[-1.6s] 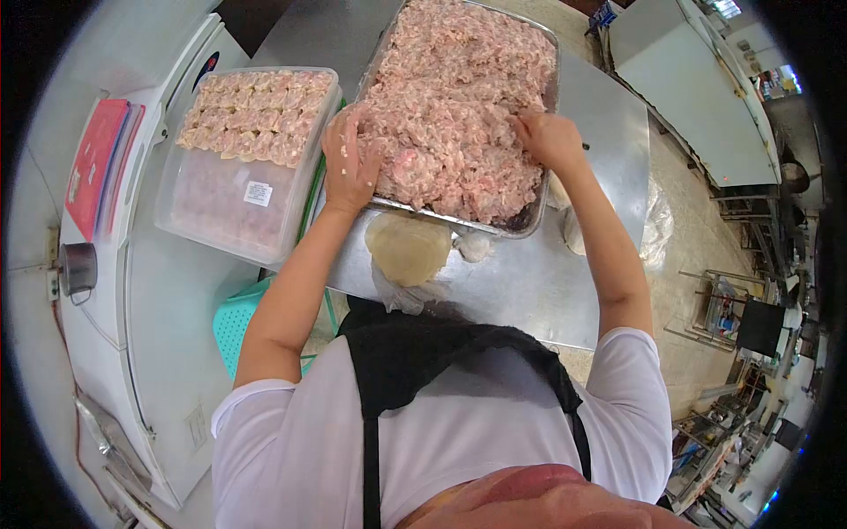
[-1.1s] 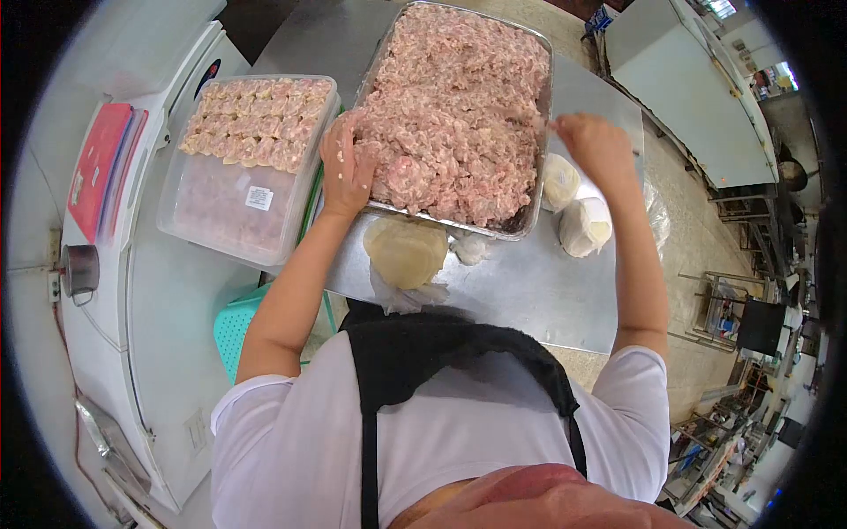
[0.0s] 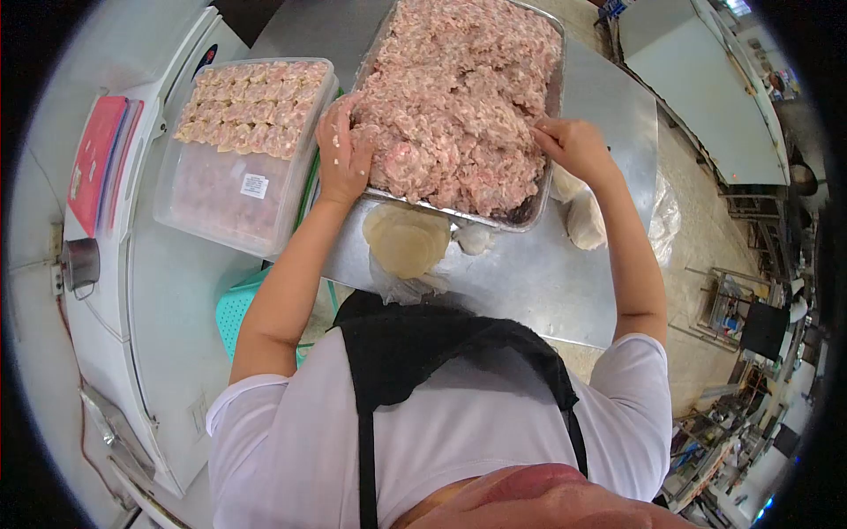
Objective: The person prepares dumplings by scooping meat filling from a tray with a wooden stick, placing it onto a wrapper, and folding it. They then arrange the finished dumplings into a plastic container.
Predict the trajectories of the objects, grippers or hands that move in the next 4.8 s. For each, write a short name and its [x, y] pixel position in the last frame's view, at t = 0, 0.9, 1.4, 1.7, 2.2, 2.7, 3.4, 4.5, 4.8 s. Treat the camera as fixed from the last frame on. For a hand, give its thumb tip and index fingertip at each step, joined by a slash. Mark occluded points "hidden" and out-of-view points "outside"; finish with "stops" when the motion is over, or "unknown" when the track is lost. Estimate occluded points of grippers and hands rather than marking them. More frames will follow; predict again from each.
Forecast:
wooden stick: [524, 122] [538, 172] [543, 178] [530, 227] [561, 107] [558, 94] [553, 77] [540, 119] hidden
right hand: [535, 129]/[542, 132] [560, 195]/[564, 201] [560, 214]/[563, 214] [554, 251]/[561, 255] [581, 119]/[588, 117] [505, 90]/[511, 91] [587, 72]/[594, 75] [576, 125]/[586, 125] [542, 85]/[546, 89]

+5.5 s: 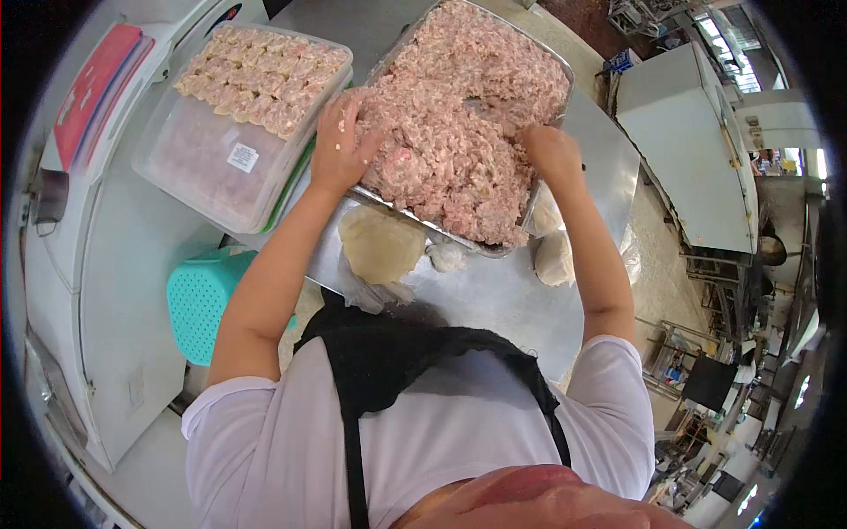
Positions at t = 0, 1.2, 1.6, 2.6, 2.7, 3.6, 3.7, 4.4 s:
wooden stick: hidden hidden [526, 125] [536, 133] [524, 101] [526, 179] [537, 140] hidden
right hand: [535, 136]/[537, 141] [539, 133]/[543, 137] [544, 118]/[554, 126] [568, 139]/[578, 146] [557, 108]/[561, 111] [552, 177]/[567, 185] [577, 152]/[589, 160] [482, 175]/[494, 178]

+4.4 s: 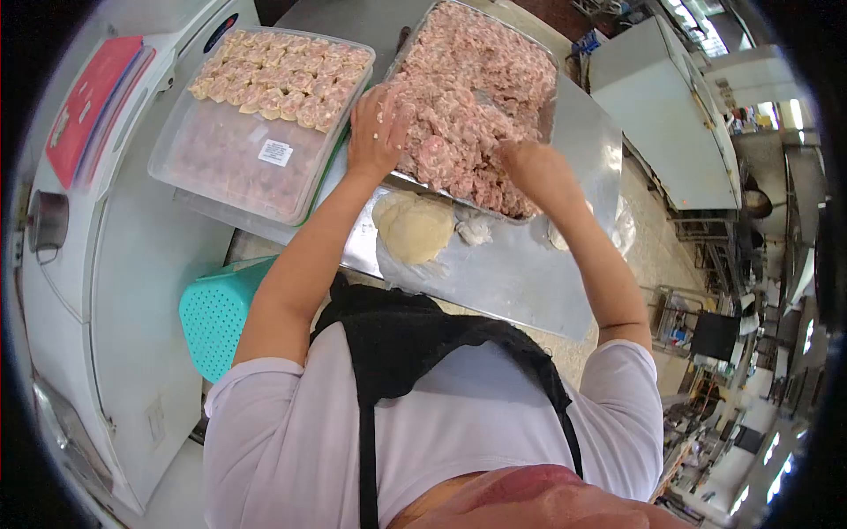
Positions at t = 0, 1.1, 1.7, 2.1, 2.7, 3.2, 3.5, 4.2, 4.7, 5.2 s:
wooden stick: hidden hidden [543, 213] [545, 168] [546, 175] [548, 183] [549, 190] [506, 115] [500, 124] [493, 135]
round dumpling wrapper: hidden hidden [430, 226] [461, 252] [474, 249] [377, 204] [314, 191] [294, 187] [289, 167] [336, 178]
left hand: [404, 110]/[397, 83] [423, 251]/[426, 239] [408, 199]/[432, 192] [451, 237]/[455, 218] [465, 248]/[489, 237] [358, 192]/[381, 175] [299, 183]/[323, 170] [272, 186]/[301, 170] [272, 167]/[291, 151] [329, 151]/[353, 152]
right hand: [507, 151]/[515, 154] [499, 187]/[513, 188] [568, 214]/[576, 216] [560, 169]/[565, 167] [547, 175]/[553, 173] [544, 196]/[542, 199] [564, 221]/[564, 222] [536, 136]/[537, 136] [412, 131]/[421, 134] [420, 177]/[433, 188]

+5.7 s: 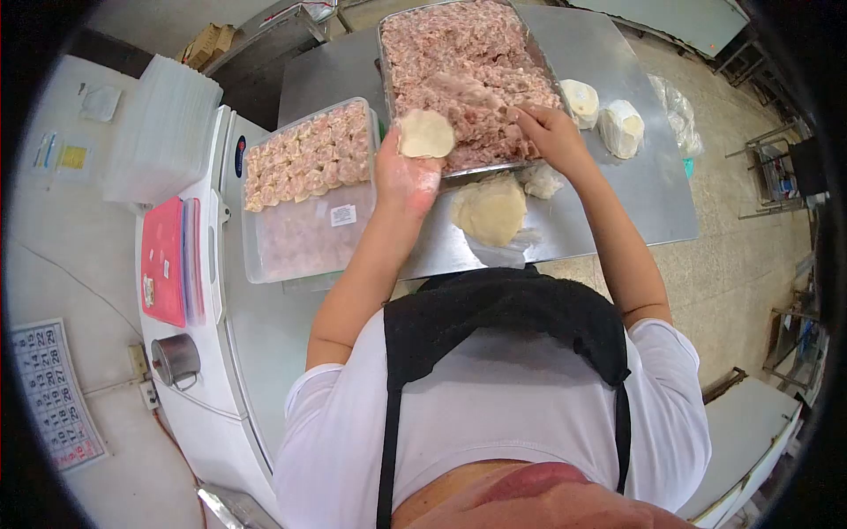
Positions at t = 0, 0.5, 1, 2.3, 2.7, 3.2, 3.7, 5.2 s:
wooden stick: [490, 112] [513, 109] [538, 70] [517, 94] [532, 88] [553, 71] [555, 122] [510, 155]
round dumpling wrapper: [425, 135] [465, 117] [473, 89] [466, 114] [473, 114] [508, 115] [524, 139] [338, 193]
left hand: [391, 118]/[417, 106] [413, 95]/[449, 78] [480, 80]/[459, 62] [491, 123]/[477, 100] [510, 120]/[480, 104] [545, 122]/[517, 83] [555, 145]/[538, 119] [344, 202]/[314, 163]
right hand: [511, 109]/[514, 115] [549, 122]/[540, 107] [580, 79]/[570, 83] [563, 102]/[547, 93] [585, 87]/[571, 77] [598, 80]/[590, 81] [601, 113]/[583, 105] [530, 198]/[521, 186]

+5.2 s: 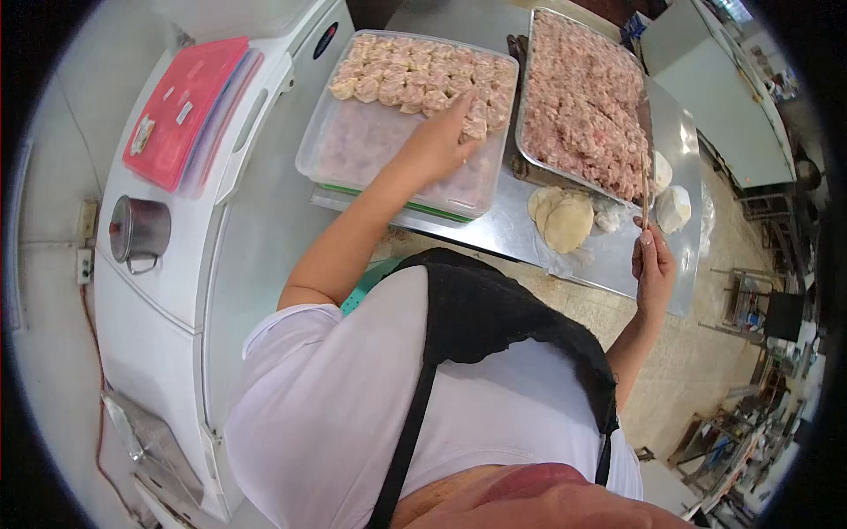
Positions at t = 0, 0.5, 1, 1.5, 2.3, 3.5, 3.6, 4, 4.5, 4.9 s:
wooden stick: [644, 192] [659, 207] [644, 180] [641, 188] [644, 160] [680, 169] [674, 171] [665, 168] [672, 192] [643, 178]
round dumpling wrapper: [474, 128] [493, 134] stops
round dumpling wrapper: hidden hidden hidden hidden [617, 229] [618, 248] stops
crumpled plastic scrap: hidden hidden hidden hidden hidden [678, 208] [673, 177] [657, 153] [662, 202] [662, 236]
left hand: [480, 140]/[472, 87] [495, 144]/[496, 92] [477, 134]/[485, 87] [587, 231]/[591, 216] [602, 225]/[605, 207] [655, 182]/[654, 174] [650, 142]/[648, 133] [630, 138]/[631, 124] [638, 240]/[648, 239] [648, 247]/[660, 238]
right hand: [646, 230]/[636, 217] [663, 236]/[653, 227] [667, 205]/[659, 209] [653, 195]/[655, 197] [665, 173]/[666, 179] [705, 185]/[700, 184] [697, 185]/[695, 184] [688, 183]/[686, 185] [692, 200]/[690, 199] [665, 183]/[666, 180]

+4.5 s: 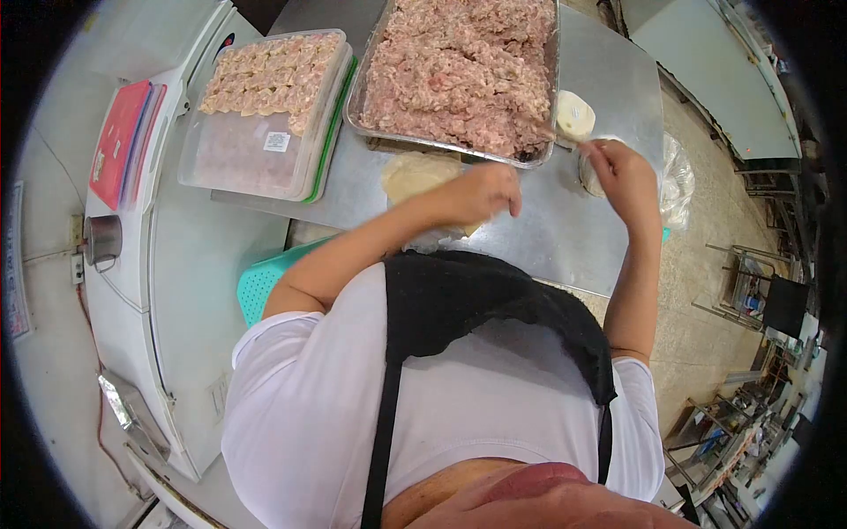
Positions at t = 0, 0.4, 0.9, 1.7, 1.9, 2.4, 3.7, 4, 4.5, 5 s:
wooden stick: [556, 135] [501, 122] [533, 106] [483, 164] [477, 162] [503, 169] [510, 105] [562, 167] [589, 146] [499, 117]
round dumpling wrapper: [467, 227] [467, 227] [467, 227] [467, 227] [467, 227] [448, 185] [391, 153] [374, 163] [409, 165] [397, 180]
crumpled plastic scrap: [512, 149] [532, 197] [540, 192] [500, 192] [504, 191] [512, 190] [547, 195] [563, 192] [568, 170] [545, 174]
left hand: [503, 205]/[525, 203] [527, 214]/[548, 202] [521, 197]/[534, 186] [481, 190]/[483, 171] [466, 187]/[467, 168] [445, 184]/[440, 172] [383, 130]/[399, 125] [363, 140]/[381, 128] [396, 144]/[412, 132] [397, 166]/[413, 165]
right hand: [589, 142]/[593, 143] [538, 124]/[544, 119] [572, 126]/[571, 119] [505, 188]/[500, 178] [509, 182]/[509, 174] [530, 192]/[534, 172] [551, 121]/[560, 123] [560, 194]/[576, 186] [573, 166]/[580, 165] [541, 127]/[549, 125]

